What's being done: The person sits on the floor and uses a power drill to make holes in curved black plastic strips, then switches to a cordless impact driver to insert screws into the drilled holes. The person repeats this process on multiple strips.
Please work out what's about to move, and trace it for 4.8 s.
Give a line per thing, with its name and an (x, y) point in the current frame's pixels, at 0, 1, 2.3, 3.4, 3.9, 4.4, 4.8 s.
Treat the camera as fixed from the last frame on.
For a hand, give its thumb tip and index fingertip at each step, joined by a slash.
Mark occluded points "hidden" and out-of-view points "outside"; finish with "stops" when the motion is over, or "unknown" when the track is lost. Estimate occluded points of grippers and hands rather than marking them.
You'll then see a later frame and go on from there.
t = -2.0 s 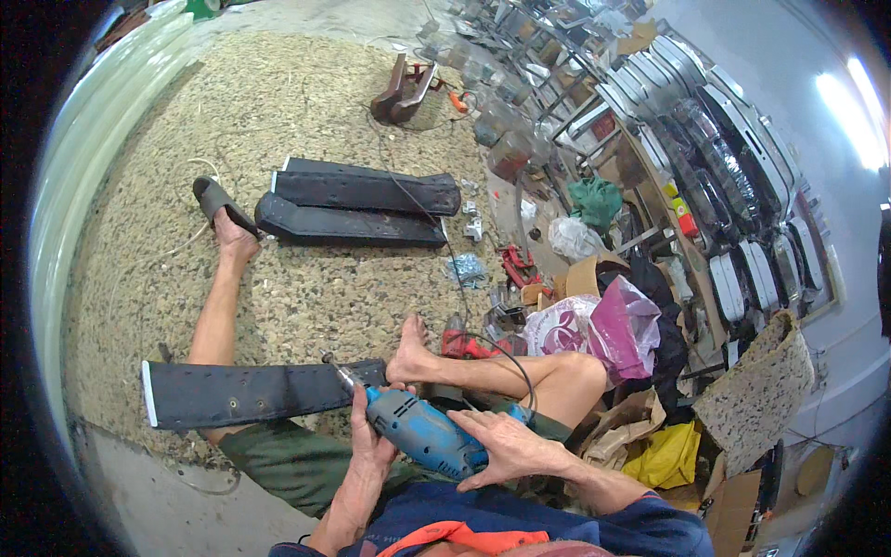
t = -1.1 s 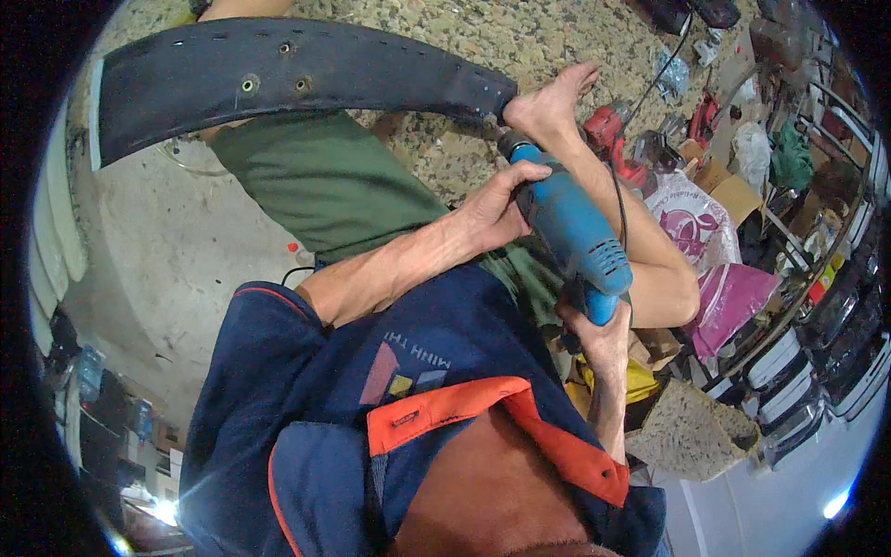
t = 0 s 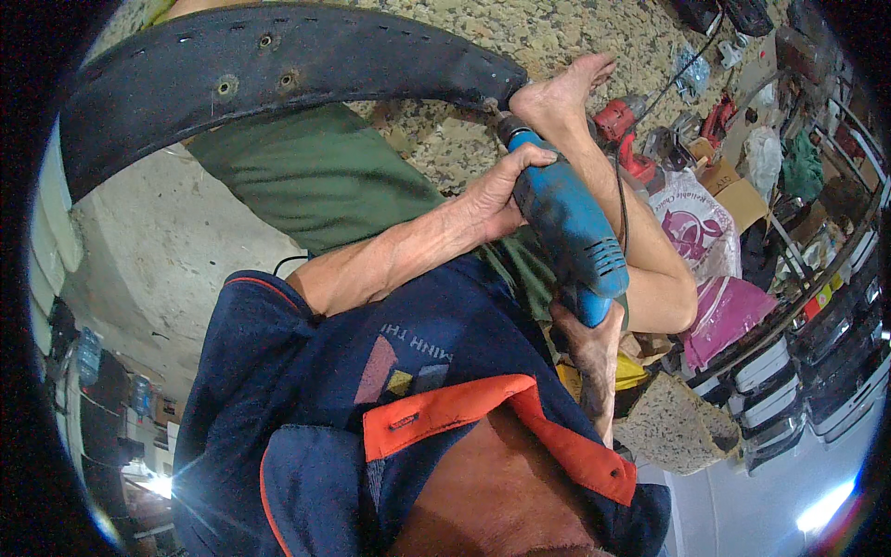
blue corded power drill: (567, 220) (567, 217) (555, 214) (541, 201) (559, 206) (578, 223) (575, 220)
left hand: (550, 151)/(565, 162) (548, 145)/(561, 158) (537, 138)/(548, 147) (518, 127)/(535, 135) (535, 133)/(550, 141) (568, 156)/(573, 169) (564, 154)/(570, 166)
right hand: (555, 308)/(564, 293) (552, 304)/(576, 283) (543, 301)/(567, 283) (528, 288)/(554, 261) (558, 296)/(567, 283) (564, 309)/(574, 287) (565, 307)/(571, 277)

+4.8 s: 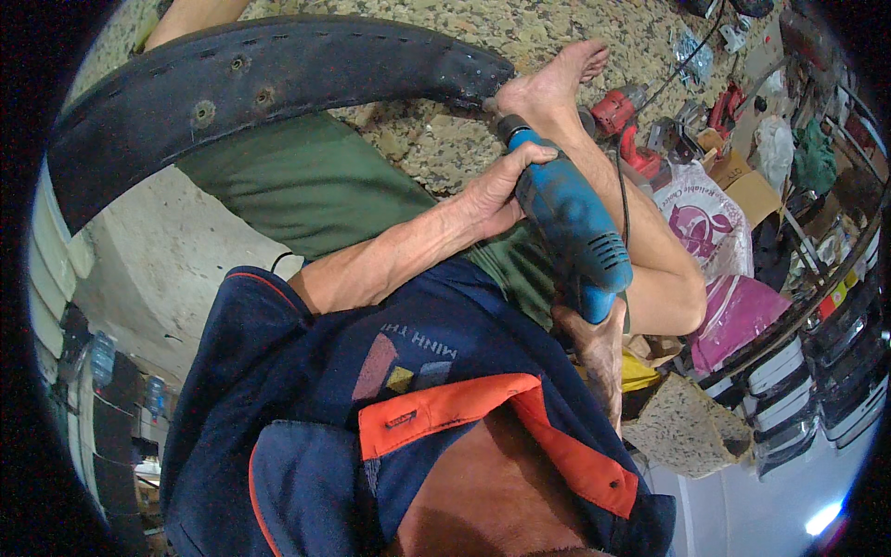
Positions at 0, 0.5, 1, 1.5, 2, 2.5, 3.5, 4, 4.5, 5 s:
blue corded power drill: (568, 219) (567, 218) (566, 215) (559, 212) (560, 212) (550, 202) (591, 206) (589, 197) (594, 189) (597, 180)
left hand: (552, 149)/(561, 161) (552, 150)/(562, 163) (548, 147)/(559, 159) (539, 140)/(554, 153) (540, 140)/(557, 152) (529, 128)/(540, 139) (575, 132)/(584, 144) (570, 123)/(578, 138) (568, 111)/(578, 130) (570, 98)/(583, 122)
right hand: (560, 310)/(568, 278) (557, 308)/(568, 277) (555, 305)/(574, 275) (545, 297)/(571, 275) (543, 294)/(573, 281) (537, 276)/(562, 258) (578, 303)/(584, 279) (578, 291)/(583, 269) (585, 286)/(599, 260) (591, 282)/(614, 254)

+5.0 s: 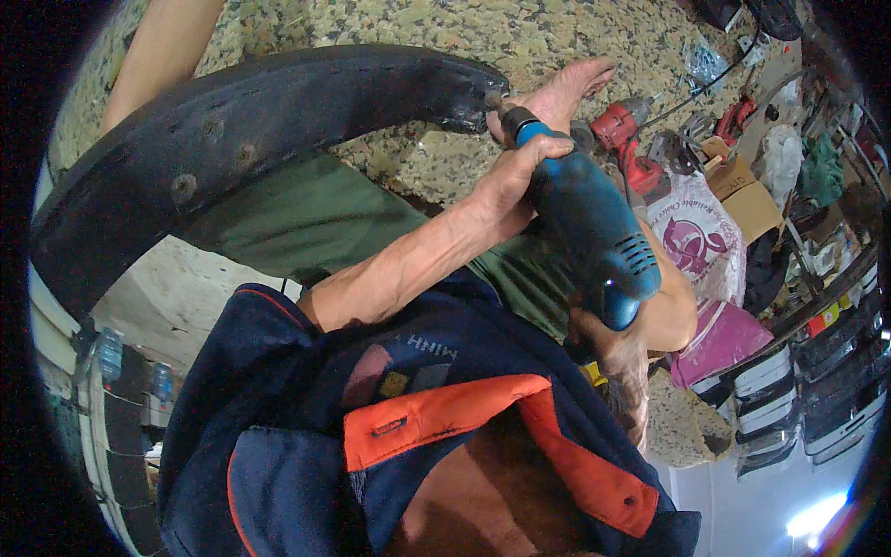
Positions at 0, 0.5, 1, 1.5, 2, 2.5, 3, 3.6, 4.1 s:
blue corded power drill: (588, 219) (583, 210) (575, 206) (583, 249) (573, 235) (572, 228) (579, 216) (573, 204) (562, 192)
left hand: (565, 141)/(578, 157) (558, 132)/(573, 147) (545, 134)/(560, 141) (564, 181)/(579, 195) (549, 164)/(566, 177) (547, 156)/(564, 174) (541, 138)/(560, 151) (537, 119)/(562, 133) (525, 120)/(551, 120)
right hand: (574, 314)/(600, 283) (571, 308)/(592, 277) (564, 291)/(592, 258) (568, 336)/(588, 310) (562, 324)/(574, 304) (562, 322)/(577, 291) (569, 318)/(599, 277) (565, 312)/(594, 278) (571, 290)/(587, 263)

